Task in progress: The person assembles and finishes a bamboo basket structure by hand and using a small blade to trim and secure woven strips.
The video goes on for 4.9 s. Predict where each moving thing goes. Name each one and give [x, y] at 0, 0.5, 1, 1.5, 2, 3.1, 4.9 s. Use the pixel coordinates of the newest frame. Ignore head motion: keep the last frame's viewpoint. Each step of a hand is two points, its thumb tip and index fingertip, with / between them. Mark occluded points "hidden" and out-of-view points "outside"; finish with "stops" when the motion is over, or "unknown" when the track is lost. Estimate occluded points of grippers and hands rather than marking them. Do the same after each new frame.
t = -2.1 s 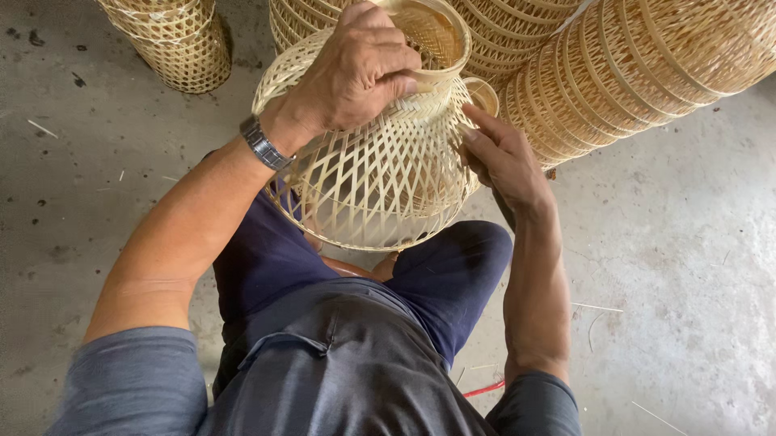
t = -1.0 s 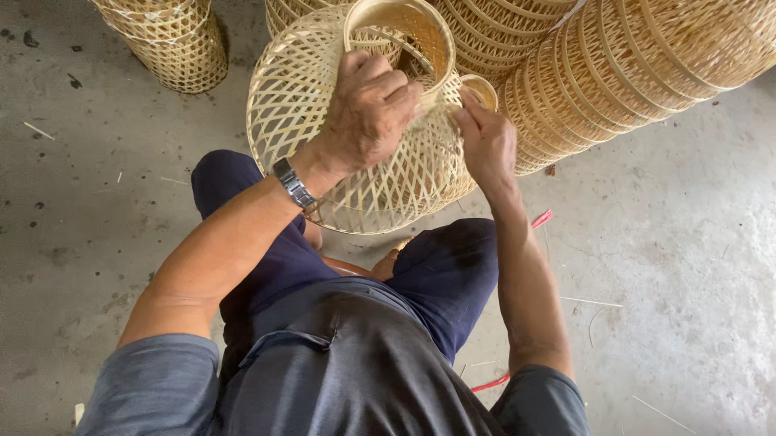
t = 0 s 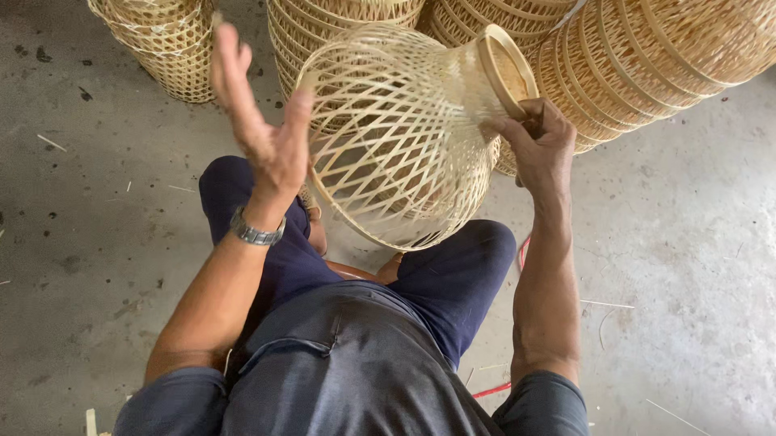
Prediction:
bell-shaped woven bamboo basket: [406, 131] [420, 113] [406, 143] [382, 180] [370, 177] [351, 178] [342, 173]
dark-handled knife: [524, 151] [523, 159] [532, 171] [495, 200] [452, 261] [448, 267] hidden
left hand: [311, 82]/[225, 28] [341, 162]/[369, 152] [353, 190]/[395, 162] [338, 210]/[380, 178] [341, 222]/[378, 189] [356, 263]/[382, 221] [356, 262]/[382, 240]
right hand: [492, 120]/[505, 115] [510, 121]/[515, 127] [506, 124]/[512, 131] [473, 163]/[477, 168] [417, 245]/[417, 236] [410, 243]/[418, 235] [412, 247]/[418, 223]

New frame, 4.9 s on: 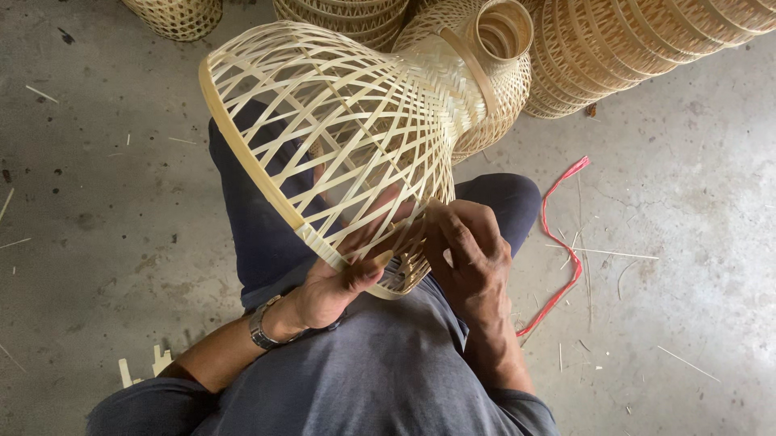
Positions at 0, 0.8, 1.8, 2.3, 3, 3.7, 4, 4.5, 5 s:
dark-handled knife: hidden hidden hidden hidden hidden [468, 248] [464, 248] [458, 249] [452, 250]
left hand: [364, 241]/[393, 215] [366, 259]/[377, 186] [369, 259]/[365, 167] [365, 258]/[367, 181] [366, 258]/[364, 174] [379, 265]/[368, 181] [380, 266]/[369, 183] [380, 271]/[368, 186] [377, 264]/[369, 185]
right hand: [427, 226]/[434, 201] [423, 229]/[418, 210] [428, 235]/[418, 216] [426, 241]/[422, 214] [417, 238]/[419, 212] [429, 233]/[423, 209] [427, 230]/[423, 210] [420, 230]/[424, 211] [419, 225]/[423, 207]

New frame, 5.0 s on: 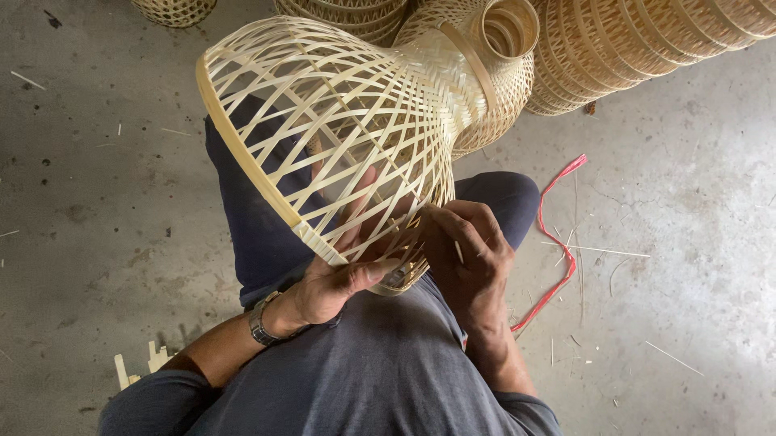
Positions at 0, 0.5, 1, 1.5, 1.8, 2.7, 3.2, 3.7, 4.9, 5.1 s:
bell-shaped woven bamboo basket: [343, 136] [340, 143] [337, 143] [348, 138] [354, 143] [356, 138] [352, 150] [365, 157] [365, 147] [364, 147]
dark-handled knife: [458, 251] [457, 245] [454, 249] [487, 243] [482, 252] [464, 246] [457, 244] [519, 167] [446, 236] [448, 234]
left hand: [382, 265]/[375, 183] [372, 261]/[374, 192] [376, 257]/[364, 179] [368, 253]/[364, 175] [370, 244]/[357, 158] [368, 254]/[363, 164] [369, 241]/[357, 156] [348, 228]/[352, 146] [357, 234]/[360, 145] [362, 240]/[362, 150]
right hand: [425, 224]/[430, 207] [421, 221]/[426, 204] [420, 219]/[424, 202] [445, 214]/[446, 201] [438, 225]/[444, 212] [432, 224]/[430, 213] [428, 226]/[427, 209] [488, 122]/[517, 90] [422, 221]/[425, 205] [423, 217]/[426, 203]

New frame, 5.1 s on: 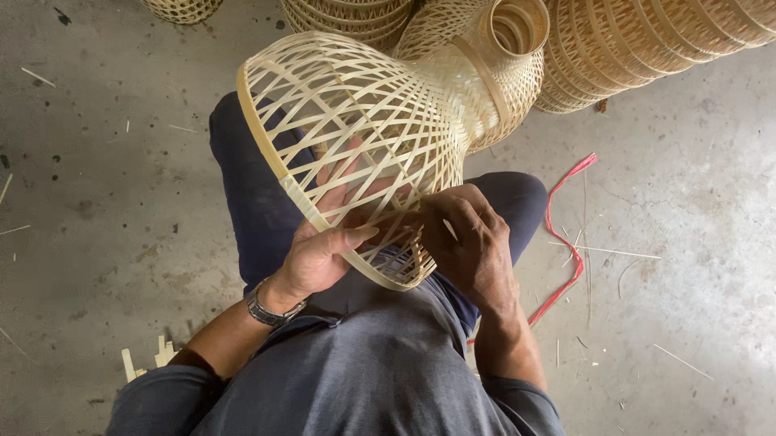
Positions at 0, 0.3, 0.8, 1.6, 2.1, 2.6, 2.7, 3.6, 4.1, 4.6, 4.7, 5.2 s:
bell-shaped woven bamboo basket: [366, 143] [358, 144] [376, 114] [373, 116] [375, 117] [380, 117] [379, 116] [370, 117] [362, 120] [363, 121] [365, 121] [353, 126]
dark-handled knife: [451, 230] [460, 221] [439, 228] [437, 233] [479, 227] [455, 241] hidden hidden hidden [443, 236] [445, 236] [460, 235]
left hand: [365, 236]/[365, 146] [367, 224]/[369, 135] [355, 221]/[378, 158] [349, 225]/[365, 156] [348, 214]/[367, 148] [350, 210]/[370, 146] [350, 212]/[370, 146] [347, 214]/[373, 155] [347, 210]/[373, 150] [347, 207]/[371, 150] [348, 207]/[372, 150] [334, 207]/[356, 149]
right hand: [426, 214]/[428, 199] [427, 202]/[428, 192] [406, 202]/[415, 195] [407, 203]/[415, 197] [450, 207]/[442, 195] [417, 215]/[418, 203] [407, 219]/[409, 203] [401, 219]/[403, 195] [396, 219]/[401, 193] [405, 212]/[413, 191] [409, 213]/[416, 194] [468, 208]/[462, 193]

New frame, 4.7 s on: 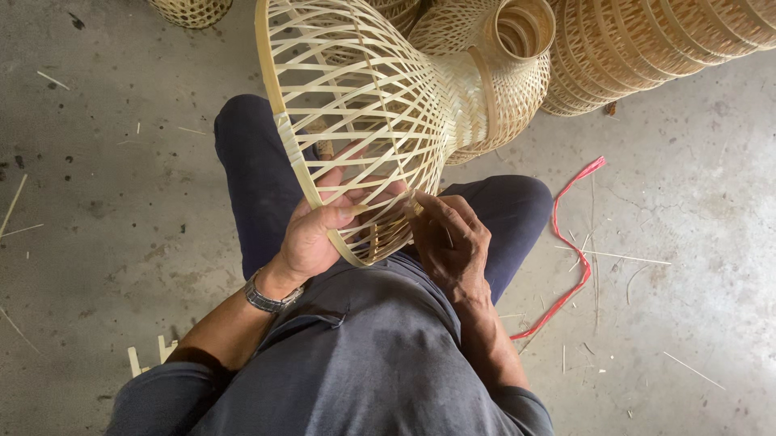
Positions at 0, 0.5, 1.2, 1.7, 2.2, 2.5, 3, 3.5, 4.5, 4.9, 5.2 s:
bell-shaped woven bamboo basket: [369, 119] [357, 124] [351, 117] [348, 113] [369, 108] [375, 111] [372, 118] [377, 122] [422, 133] [375, 131] [374, 124]
dark-handled knife: [449, 237] [462, 236] [526, 53] [512, 28] [530, 50] [530, 50] [530, 50] [530, 50] [530, 50] [521, 41] [550, 84]
left hand: [350, 206]/[376, 148] [336, 205]/[359, 147] [326, 188]/[347, 133] [323, 181]/[347, 132] [341, 173]/[368, 127] [344, 175]/[373, 128] [343, 180]/[372, 132] [345, 180]/[373, 130] [380, 199]/[416, 145] [340, 200]/[366, 138] [336, 194]/[365, 132]
right hand: [412, 212]/[419, 193] [472, 207]/[466, 193] [507, 77]/[533, 47] [508, 53]/[526, 25] [472, 328]/[474, 333] [463, 326]/[463, 331] [452, 338]/[452, 341] [452, 333]/[450, 334] [555, 176]/[569, 170] [523, 68]/[534, 58] [554, 89]/[544, 96]

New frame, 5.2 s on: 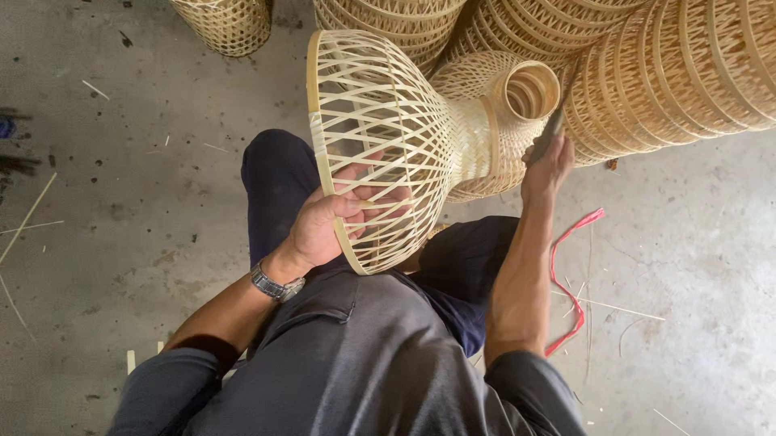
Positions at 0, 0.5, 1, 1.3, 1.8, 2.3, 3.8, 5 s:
bell-shaped woven bamboo basket: [394, 148] [395, 146] [380, 144] [380, 144] [411, 137] [429, 142] [400, 102] [393, 66]
dark-handled knife: [552, 127] [552, 137] [536, 107] [531, 70] [535, 49] [515, 29] [638, 112] [462, 261]
left hand: [356, 204]/[386, 154] [350, 199]/[384, 150] [321, 181]/[356, 136] [311, 159]/[349, 124] [305, 146]/[345, 128] [319, 149]/[340, 138] [447, 183]/[391, 74] [450, 165]/[465, 164]
right hand: [555, 132]/[546, 138] [510, 165]/[511, 150] [483, 140]/[491, 137] [486, 111]/[496, 118] [498, 72]/[522, 84] [495, 39]/[506, 30] [583, 155]/[585, 125] [460, 229]/[469, 182]

